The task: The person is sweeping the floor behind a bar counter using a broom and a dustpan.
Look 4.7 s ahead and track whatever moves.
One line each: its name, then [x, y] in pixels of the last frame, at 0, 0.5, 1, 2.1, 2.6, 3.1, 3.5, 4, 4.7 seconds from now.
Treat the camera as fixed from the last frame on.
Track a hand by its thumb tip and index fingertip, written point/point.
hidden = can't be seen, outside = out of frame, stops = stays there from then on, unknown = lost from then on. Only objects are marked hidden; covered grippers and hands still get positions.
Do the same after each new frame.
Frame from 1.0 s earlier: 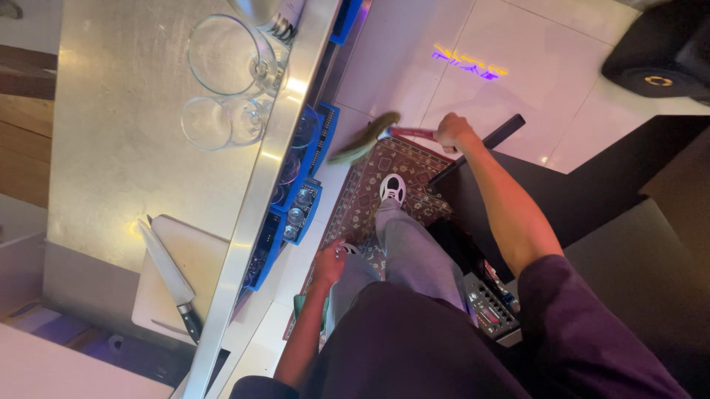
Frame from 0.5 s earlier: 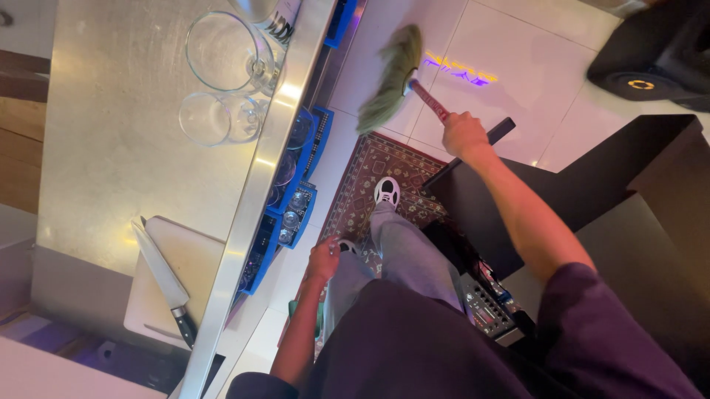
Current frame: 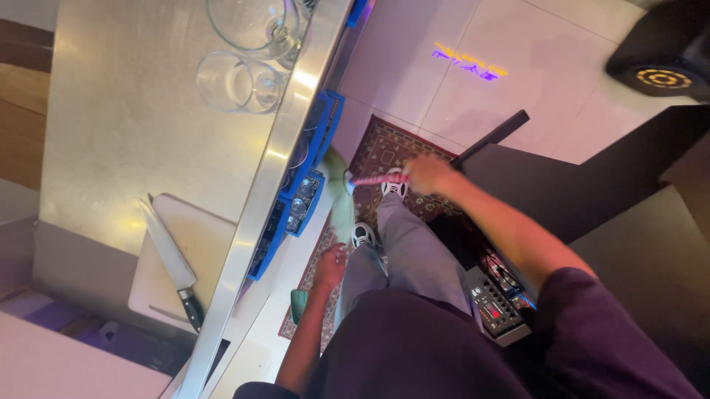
grass broom with red handle: [351, 183] [383, 120] [412, 113] [441, 82] [373, 108] [377, 72] outside outside outside
left hand: [341, 255]/[345, 243] [333, 271]/[336, 259] [344, 253]/[348, 240] [339, 242]/[343, 229] [343, 217]/[349, 206] [346, 201]/[351, 193] [364, 158]/[370, 148] [391, 110]/[397, 103] [391, 137]/[397, 127]
right hand: [415, 184]/[408, 180] [411, 162]/[414, 159] [465, 165]/[467, 161] [475, 138]/[473, 137] [432, 135]/[435, 122] [420, 125]/[420, 125] [451, 52]/[452, 56] [537, 19]/[541, 21] [580, 52]/[576, 46]

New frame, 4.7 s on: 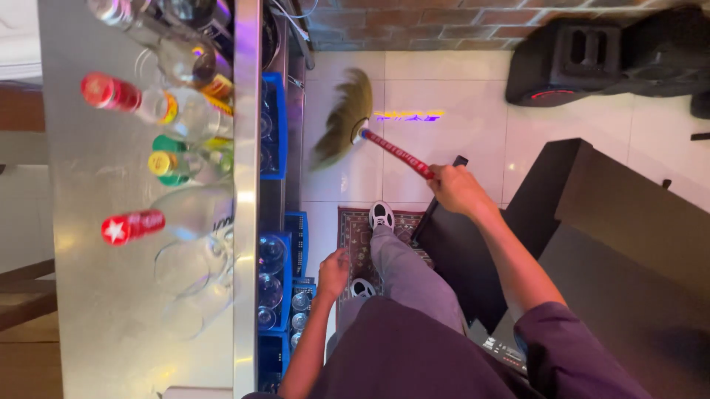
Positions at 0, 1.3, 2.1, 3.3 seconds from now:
grass broom with red handle: [363, 133] [366, 331] [383, 337] outside
left hand: [346, 258]/[347, 248] [391, 355]/[379, 334] [392, 376]/[371, 353] outside
right hand: [433, 181]/[430, 174] [406, 392]/[410, 386] [439, 378]/[438, 370] outside

